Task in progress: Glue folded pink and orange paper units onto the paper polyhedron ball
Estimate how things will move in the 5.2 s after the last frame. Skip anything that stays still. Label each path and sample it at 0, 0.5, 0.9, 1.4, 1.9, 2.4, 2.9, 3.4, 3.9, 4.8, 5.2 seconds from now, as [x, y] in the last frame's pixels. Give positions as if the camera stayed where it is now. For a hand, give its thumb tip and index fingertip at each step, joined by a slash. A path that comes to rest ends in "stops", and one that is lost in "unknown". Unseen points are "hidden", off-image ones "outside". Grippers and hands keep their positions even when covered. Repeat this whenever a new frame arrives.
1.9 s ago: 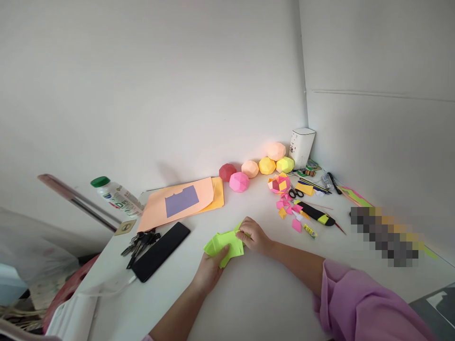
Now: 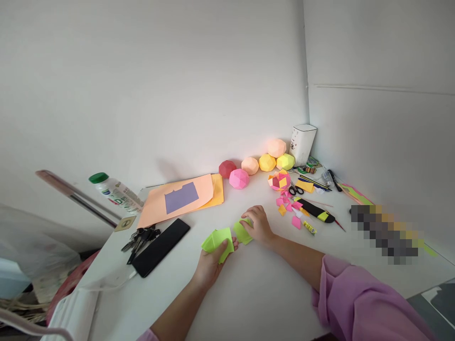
left hand: [229, 239]/[229, 236] [231, 242]/[233, 239] [228, 240]/[229, 235] [224, 236]/[227, 234] [231, 242]/[233, 237] [227, 238]/[228, 233] [223, 236]/[223, 229] [222, 236]/[221, 228] [224, 236]/[223, 229] [227, 237]/[228, 237] [234, 245]/[237, 245]
right hand: [242, 220]/[242, 221] [233, 235]/[239, 239] [234, 233]/[237, 238] [245, 222]/[239, 222] [233, 236]/[241, 237] [236, 230]/[238, 236] [244, 220]/[238, 218] [246, 221]/[238, 217] [244, 223]/[240, 223] [245, 222]/[244, 228] [237, 232]/[238, 235]

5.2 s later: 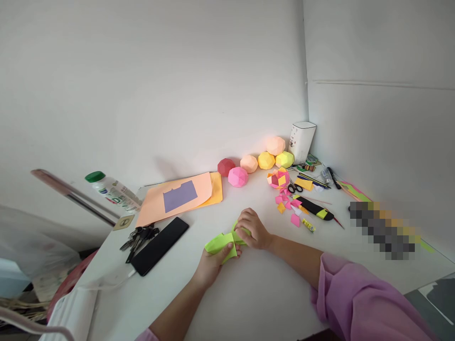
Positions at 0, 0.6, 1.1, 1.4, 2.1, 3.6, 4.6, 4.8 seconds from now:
left hand: [233, 243]/[236, 243] [226, 237]/[233, 239] [226, 237]/[230, 239] [230, 241]/[233, 243] [233, 246]/[236, 240] [230, 240]/[236, 238] [228, 239]/[232, 238] [233, 243]/[237, 242]
right hand: [236, 230]/[237, 233] [241, 219]/[242, 226] [244, 221]/[240, 223] [236, 226]/[237, 228] [229, 241]/[236, 236] [233, 232]/[238, 232] [240, 222]/[240, 224] [232, 238]/[240, 238]

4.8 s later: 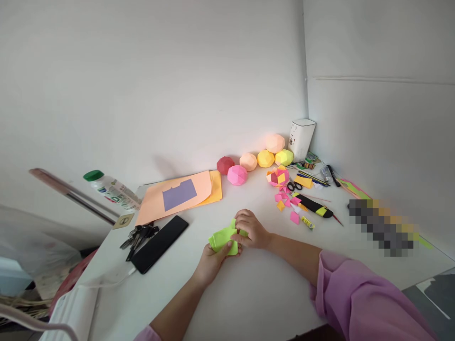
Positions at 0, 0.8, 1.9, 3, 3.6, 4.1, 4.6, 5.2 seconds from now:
left hand: [232, 241]/[237, 239] [226, 234]/[231, 233] [229, 237]/[233, 234] [234, 242]/[238, 240] [230, 238]/[237, 237] [229, 237]/[236, 235] [229, 236]/[233, 233] [225, 234]/[229, 233]
right hand: [231, 236]/[239, 236] [240, 222]/[237, 221] [235, 224]/[238, 230] [229, 239]/[240, 234] [232, 231]/[241, 233] [233, 227]/[241, 232] [232, 228]/[242, 231] [240, 224]/[234, 221]

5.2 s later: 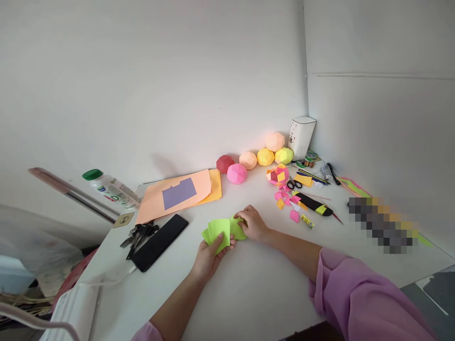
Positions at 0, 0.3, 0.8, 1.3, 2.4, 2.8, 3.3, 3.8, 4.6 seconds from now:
left hand: [224, 233]/[229, 232] [226, 234]/[229, 232] [231, 238]/[234, 236] [226, 233]/[231, 232] [231, 239]/[235, 236] [228, 237]/[232, 233] [227, 239]/[229, 234] [226, 239]/[225, 232] [231, 240]/[232, 233]
right hand: [240, 222]/[234, 220] [238, 223]/[235, 223] [232, 231]/[240, 233] [236, 221]/[241, 226] [232, 226]/[239, 229] [232, 226]/[237, 232] [228, 230]/[233, 230] [228, 228]/[234, 233] [235, 222]/[237, 228]

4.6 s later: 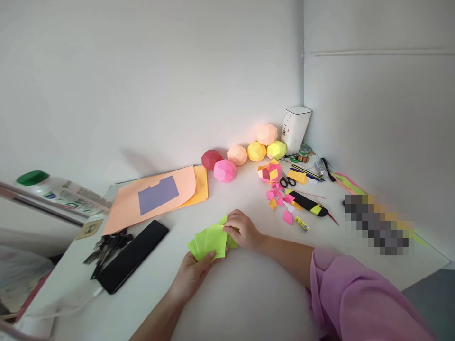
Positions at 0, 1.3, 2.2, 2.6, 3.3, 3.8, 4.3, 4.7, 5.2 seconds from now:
stack of lime green paper squares: [208, 242] [209, 242] [204, 243] [200, 244] [208, 246] [211, 246] [210, 246] [203, 243] [198, 240]
loose lime green paper squares: [230, 237] [230, 237] [228, 229] [227, 231] [228, 234] [228, 234] [228, 234] [226, 231] [227, 228]
left hand: [217, 250]/[219, 239] [215, 248]/[221, 240] [215, 248]/[220, 242] [212, 248]/[216, 243] [219, 251]/[224, 245] [222, 253]/[226, 248] [219, 250]/[225, 245] [213, 246]/[218, 240] [209, 241]/[211, 236]
right hand: [222, 227]/[226, 234] [225, 228]/[227, 233] [234, 222]/[232, 226] [235, 223]/[230, 226] [225, 230]/[225, 234] [223, 231]/[229, 237] [225, 227]/[222, 234] [233, 217]/[226, 214] [239, 208]/[234, 207]

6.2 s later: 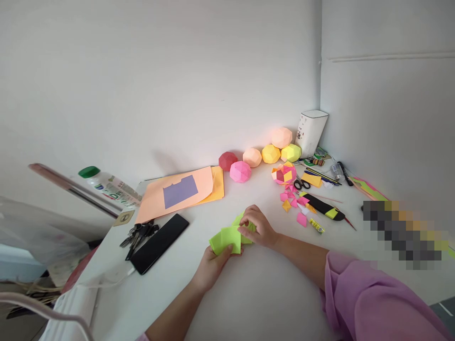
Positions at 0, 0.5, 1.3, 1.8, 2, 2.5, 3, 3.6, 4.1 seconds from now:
stack of lime green paper squares: [225, 241] [226, 240] [225, 237] [217, 233] [217, 233] [224, 237] [233, 252] [229, 260] [227, 259]
left hand: [233, 244]/[238, 240] [230, 240]/[235, 233] [227, 237]/[234, 234] [221, 232]/[225, 230] [222, 232]/[225, 230] [228, 236]/[234, 234] [240, 253]/[240, 267] [239, 264]/[245, 255] [239, 260]/[243, 238]
right hand: [238, 227]/[243, 229] [239, 225]/[240, 232] [242, 222]/[236, 222] [247, 217]/[240, 216] [249, 221]/[243, 225] [244, 220]/[241, 227] [236, 243]/[233, 241] [231, 267]/[219, 265] [232, 261]/[216, 262]

